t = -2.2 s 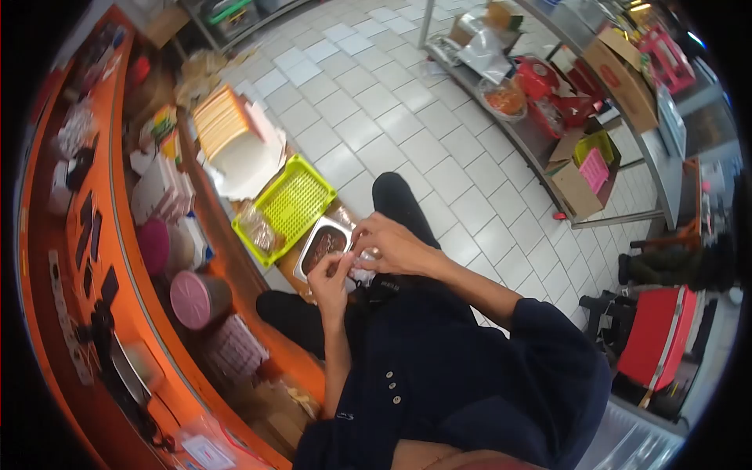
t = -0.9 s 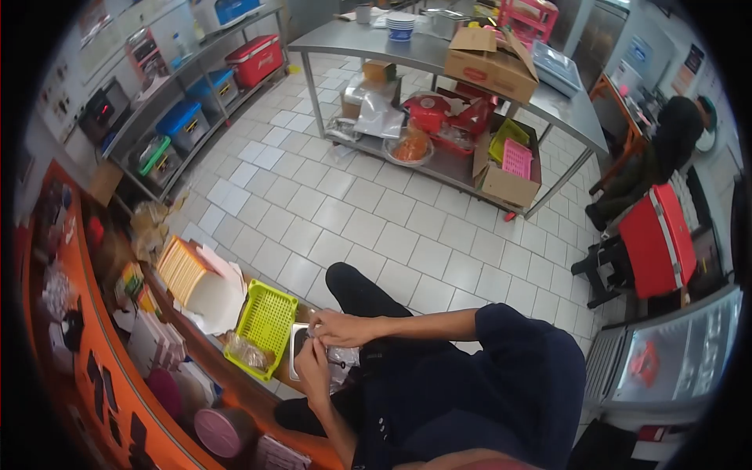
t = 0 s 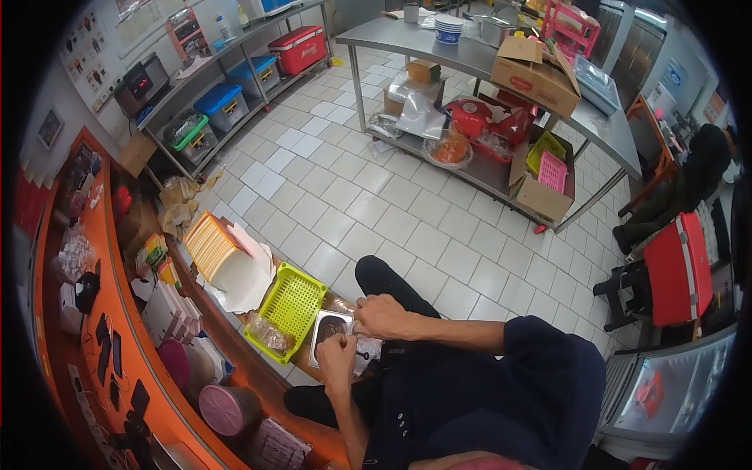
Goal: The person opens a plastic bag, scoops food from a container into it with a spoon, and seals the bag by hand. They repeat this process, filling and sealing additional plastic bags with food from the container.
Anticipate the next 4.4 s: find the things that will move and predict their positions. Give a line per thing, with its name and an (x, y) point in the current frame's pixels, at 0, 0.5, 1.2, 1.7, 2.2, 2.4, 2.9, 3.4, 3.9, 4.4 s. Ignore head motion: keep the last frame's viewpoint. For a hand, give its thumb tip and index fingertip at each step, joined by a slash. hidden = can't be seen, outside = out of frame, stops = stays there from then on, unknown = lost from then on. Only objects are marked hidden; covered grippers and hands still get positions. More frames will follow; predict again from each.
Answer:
small clear plastic bag: (349, 329) (351, 325) (357, 339) (368, 338) (383, 329) (392, 326) (422, 318) (423, 324) (360, 333) (295, 389)
black long-handled spoon: (361, 355) (361, 355) (361, 355) (361, 355) (361, 355) (361, 355) (361, 355) (361, 355) (361, 355) (346, 346)
left hand: (350, 336)/(346, 344) (344, 329)/(348, 331) (380, 341)/(362, 327) (387, 341)/(369, 325) (402, 334)/(382, 316) (411, 333)/(395, 313) (440, 328)/(424, 303) (442, 332)/(427, 312) (378, 338)/(365, 320) (292, 382)/(279, 369)
right hand: (363, 322)/(367, 316) (358, 323)/(372, 320) (374, 337)/(363, 329) (383, 337)/(372, 332) (393, 333)/(387, 322) (404, 331)/(396, 318) (431, 327)/(424, 310) (433, 332)/(427, 323) (416, 299)/(411, 283) (359, 367)/(344, 357)

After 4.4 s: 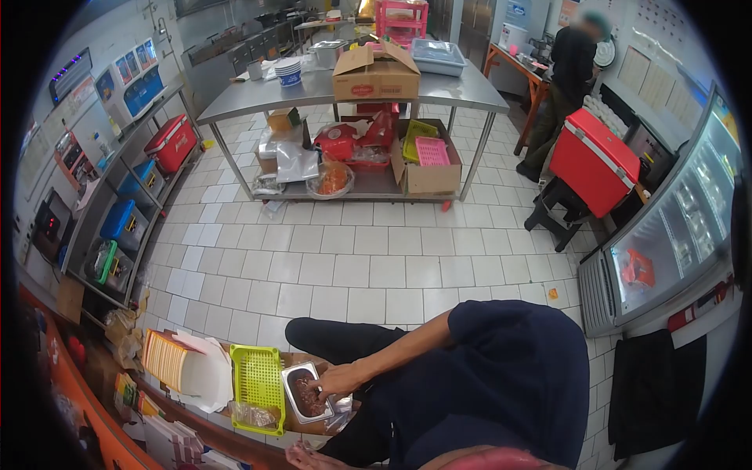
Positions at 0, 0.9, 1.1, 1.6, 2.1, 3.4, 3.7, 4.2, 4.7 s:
small clear plastic bag: (301, 450) (317, 435) (318, 434) (321, 433) (323, 432) stops
black long-handled spoon: (316, 389) hidden hidden hidden hidden hidden hidden (303, 393) (307, 403)
left hand: (293, 444)/(276, 440) (313, 448)/(300, 441) (317, 442)/(305, 435) (329, 435)/(319, 428) (324, 439)/(316, 428) (317, 443)/(310, 428) (317, 445)/(310, 430) (320, 439)/(315, 428) (318, 439)/(313, 430)
right hand: (341, 402)/(323, 401) (311, 386)/(313, 383) (314, 390)/(315, 385) (316, 395)/(317, 391) (317, 400)/(316, 394) (317, 395)/(318, 390) (314, 396)/(314, 391) (314, 380)/(313, 380) (310, 387)/(306, 389)

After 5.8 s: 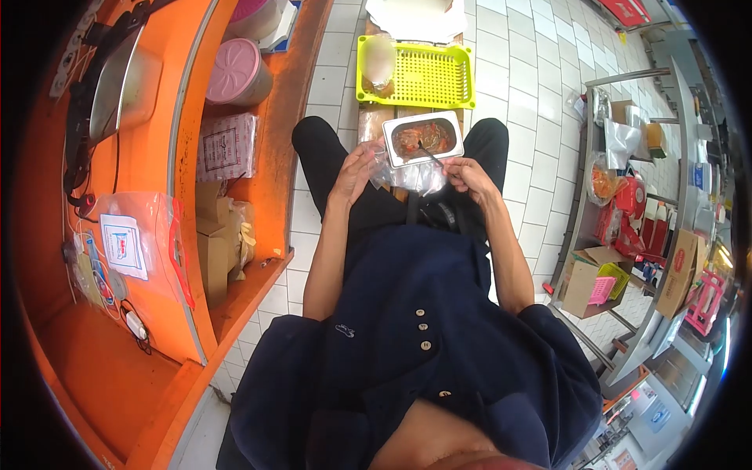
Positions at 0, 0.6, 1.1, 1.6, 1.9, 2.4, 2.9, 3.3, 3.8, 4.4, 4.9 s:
small clear plastic bag: (376, 160) (376, 160) (374, 159) (376, 160) (374, 158) (377, 160) (378, 160) (373, 157) (400, 138) (426, 140) (422, 132)
black long-handled spoon: (432, 156) (430, 155) (424, 144) (419, 149) (414, 148) (422, 148) (429, 148) (435, 147) (460, 144) (457, 137) (448, 132)
left hand: (372, 151)/(380, 143) (372, 152)/(381, 143) (374, 152)/(383, 143) (376, 151)/(385, 143) (377, 152)/(385, 143) (370, 152)/(379, 140) (374, 153)/(380, 142) (377, 153)/(379, 141) (412, 146)/(402, 127) (438, 155)/(443, 131) (434, 136)/(432, 123)
right hand: (448, 169)/(443, 167) (444, 169)/(440, 166) (440, 153)/(438, 149) (437, 156)/(432, 150) (433, 159)/(429, 152) (413, 168)/(418, 164) (416, 169)/(417, 164) (453, 159)/(447, 158) (480, 153)/(470, 149) (483, 143)/(470, 137) (475, 146)/(467, 136)

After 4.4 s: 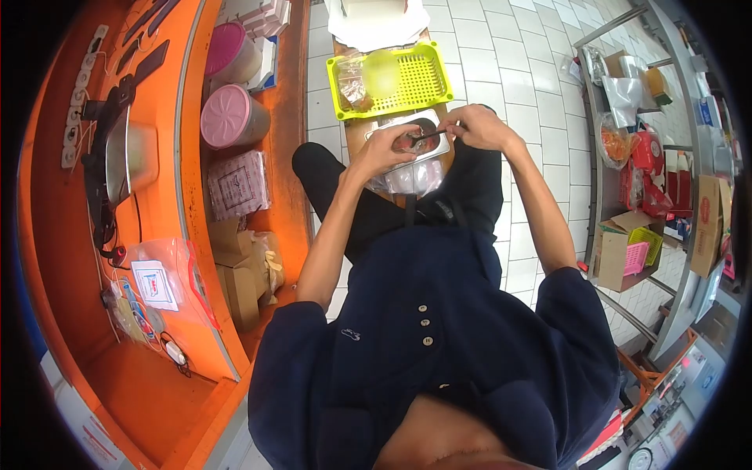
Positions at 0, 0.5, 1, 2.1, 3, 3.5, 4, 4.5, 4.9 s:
left hand: (418, 156)/(418, 131) (411, 139)/(406, 127) (412, 142)/(405, 131) (413, 135)/(385, 103) (385, 126)/(376, 102) (419, 156)/(415, 134) (403, 143)/(404, 138) (395, 145)/(395, 141) (389, 149)/(390, 145)
right hand: (457, 134)/(445, 131) (447, 138)/(437, 132) (455, 136)/(442, 131) (451, 129)/(438, 124) (423, 146)/(429, 137) (419, 136)/(417, 130) (416, 140)/(415, 135) (416, 143)/(418, 140) (405, 142)/(407, 140)

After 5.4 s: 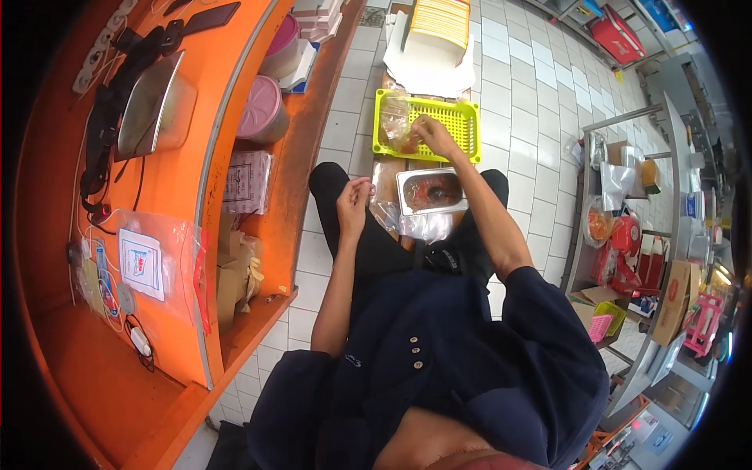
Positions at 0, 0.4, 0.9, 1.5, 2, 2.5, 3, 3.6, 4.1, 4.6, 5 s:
small clear plastic bag: hidden hidden hidden hidden (430, 225) (441, 226) (470, 241) (472, 244) (473, 234) (470, 218) (458, 240)
left hand: (368, 184)/(370, 180) (373, 189)/(375, 186) (382, 152)/(370, 142) (376, 158)/(366, 149) (441, 246)/(444, 238) (434, 238)/(433, 234) (460, 244)/(456, 244) (475, 246)/(473, 246) (479, 235)/(470, 237) (478, 230)/(467, 232) (461, 246)/(450, 250)
right hand: (415, 128)/(418, 127) (398, 146)/(405, 140) (393, 143)/(403, 137) (405, 140)/(417, 127) (489, 221)/(485, 219) (485, 244)/(484, 237) (469, 249)/(468, 244) (479, 254)/(474, 245) (481, 239)/(481, 243) (480, 235)/(477, 234) (461, 246)/(460, 262)

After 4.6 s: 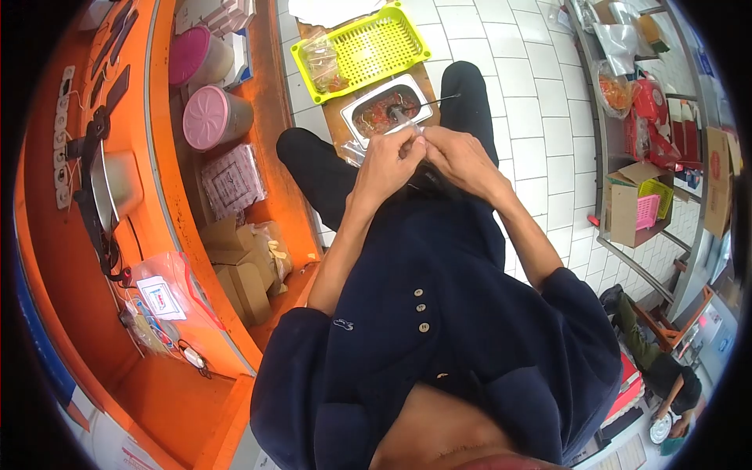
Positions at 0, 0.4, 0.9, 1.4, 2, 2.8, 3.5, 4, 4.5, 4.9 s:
black long-handled spoon: (423, 105) (423, 105) (423, 105) (423, 105) (417, 107) (393, 116) (389, 116) (384, 113) (380, 121) (390, 113)
small clear plastic bag: (411, 129) (421, 155) (422, 153) (419, 163) (341, 161) (352, 162) stops
left hand: (424, 139)/(417, 146) (425, 161)/(417, 169) (416, 133)/(412, 124) (428, 159)/(423, 143) (357, 161)/(347, 148) (353, 152)/(357, 145) stops
right hand: (429, 144)/(430, 144) (428, 161)/(435, 178) (439, 155)/(458, 165) (431, 173)/(426, 156) (431, 101)/(426, 92) (401, 107)/(398, 108) (398, 106)/(393, 105) (392, 107)/(391, 103) (385, 118)/(386, 116) (392, 111)/(396, 112)

